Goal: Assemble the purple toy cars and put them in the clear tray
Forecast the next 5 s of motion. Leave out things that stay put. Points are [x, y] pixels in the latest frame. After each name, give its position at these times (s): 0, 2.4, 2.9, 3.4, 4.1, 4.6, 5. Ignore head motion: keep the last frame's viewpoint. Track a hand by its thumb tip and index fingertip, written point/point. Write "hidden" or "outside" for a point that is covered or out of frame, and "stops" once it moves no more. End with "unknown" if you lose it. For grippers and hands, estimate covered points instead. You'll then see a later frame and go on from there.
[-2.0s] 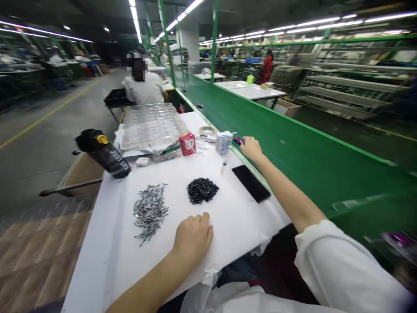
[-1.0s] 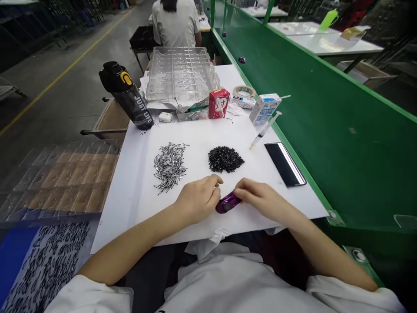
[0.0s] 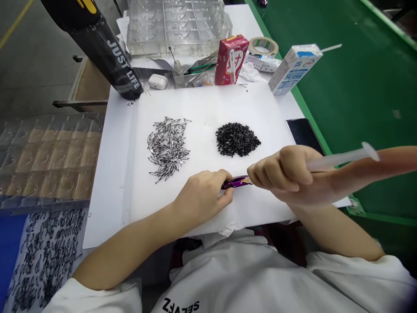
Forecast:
glue syringe: [316, 165] hidden [297, 101] stops

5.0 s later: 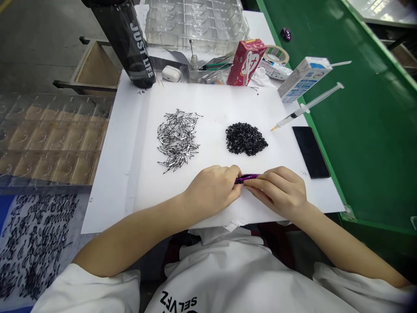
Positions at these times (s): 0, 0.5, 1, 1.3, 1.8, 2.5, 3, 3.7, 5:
purple toy car: [246, 178] [247, 179] [252, 187] [242, 187] [242, 187] [242, 187] [242, 187] [238, 181] [239, 187]
white wiping cloth: [231, 227] [231, 227] [231, 227] [231, 227] [223, 239] [239, 239] [238, 237] [238, 230] [238, 230]
thin black trim strip: hidden hidden hidden hidden hidden [250, 242] [278, 227] hidden hidden
left hand: [237, 183]/[237, 178] [237, 185]/[236, 179] [231, 195]/[242, 186] [236, 282]/[237, 283] [210, 255]/[210, 256] [254, 239]/[250, 232] [243, 247]/[243, 249] [235, 188]/[239, 173] [239, 187]/[247, 185]
right hand: [249, 182]/[247, 182] [247, 183]/[246, 185] [238, 154]/[233, 155] [200, 154]/[197, 154] [254, 193]/[255, 198] [256, 245]/[251, 243] [288, 229]/[285, 232] [263, 179]/[258, 179] [266, 182]/[255, 179]

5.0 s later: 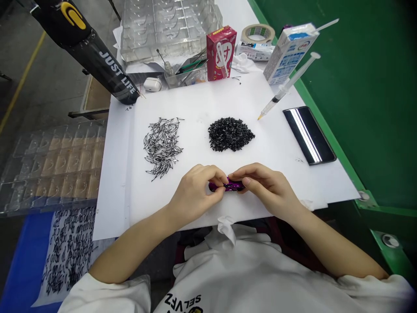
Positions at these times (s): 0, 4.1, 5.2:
glue syringe: [288, 86] [288, 86] [292, 166]
left hand: [219, 187]/[226, 185] [215, 172]/[226, 171] [218, 184]/[222, 178]
right hand: [243, 180]/[233, 177] [270, 169]/[273, 164] unknown

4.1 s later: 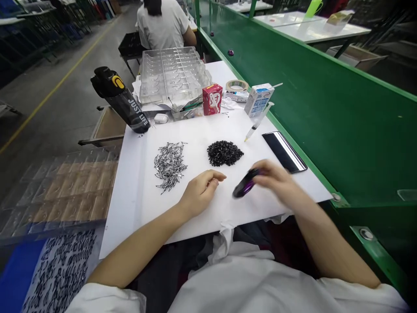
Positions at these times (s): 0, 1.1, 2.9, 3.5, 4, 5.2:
purple toy car: [246, 183] [227, 189] stops
glue syringe: [259, 122] [259, 164] hidden hidden hidden [272, 126]
left hand: [216, 180]/[225, 179] [219, 191]/[221, 186] stops
right hand: [255, 173]/[257, 170] [280, 151]/[259, 178] unknown

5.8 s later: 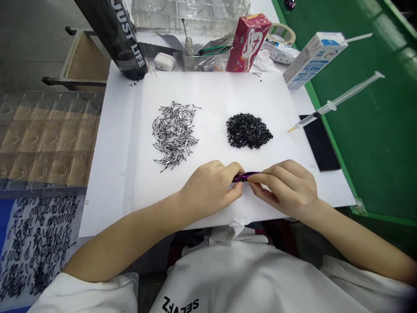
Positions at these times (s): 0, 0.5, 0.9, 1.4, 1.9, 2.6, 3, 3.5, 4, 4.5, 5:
purple toy car: [244, 177] [246, 176] [247, 175] [247, 186] [247, 186] [247, 186] [247, 186] [247, 186] [246, 185] [244, 183] [248, 182]
white wiping cloth: [237, 227] [237, 227] [237, 227] [237, 227] [231, 223] [229, 239] [236, 233] [236, 232] [234, 221] stops
thin black trim strip: hidden hidden hidden hidden hidden [252, 266] [251, 248] [276, 234] hidden hidden hidden
left hand: [239, 182]/[241, 175] [239, 181]/[240, 174] [239, 182]/[239, 175] [233, 250]/[229, 237] [227, 237]/[227, 238] [231, 247]/[227, 257] [259, 253]/[253, 241] [242, 248]/[243, 249] [242, 193]/[252, 177] [254, 182]/[257, 181] [244, 179]/[249, 182]
right hand: [252, 181]/[251, 181] [250, 181]/[249, 181] [254, 180]/[250, 181] [195, 151]/[193, 153] [191, 152]/[189, 152] [261, 265]/[255, 270] [261, 248]/[252, 246] [286, 235]/[282, 236] [279, 185]/[273, 184] [265, 179]/[260, 180] [271, 175]/[260, 169]

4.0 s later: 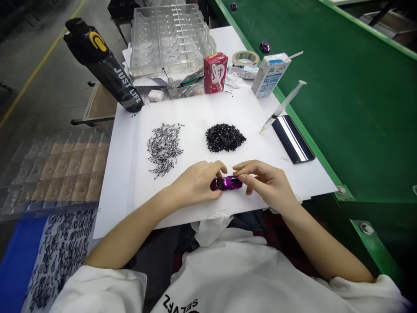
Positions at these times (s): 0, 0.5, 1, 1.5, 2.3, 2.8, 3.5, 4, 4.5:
purple toy car: [227, 183] [223, 181] [227, 180] [227, 181] [226, 184] [227, 182] [271, 217] hidden hidden
left hand: [218, 188]/[225, 174] [221, 177]/[223, 175] [215, 176]/[217, 177] [216, 179]/[218, 182] [214, 186]/[218, 179] [213, 186]/[216, 181] unknown
right hand: [239, 176]/[237, 177] [231, 174]/[229, 175] [235, 169]/[228, 166] [238, 169]/[229, 167] [229, 185]/[220, 169] [230, 186]/[219, 170] [304, 238]/[295, 209] unknown

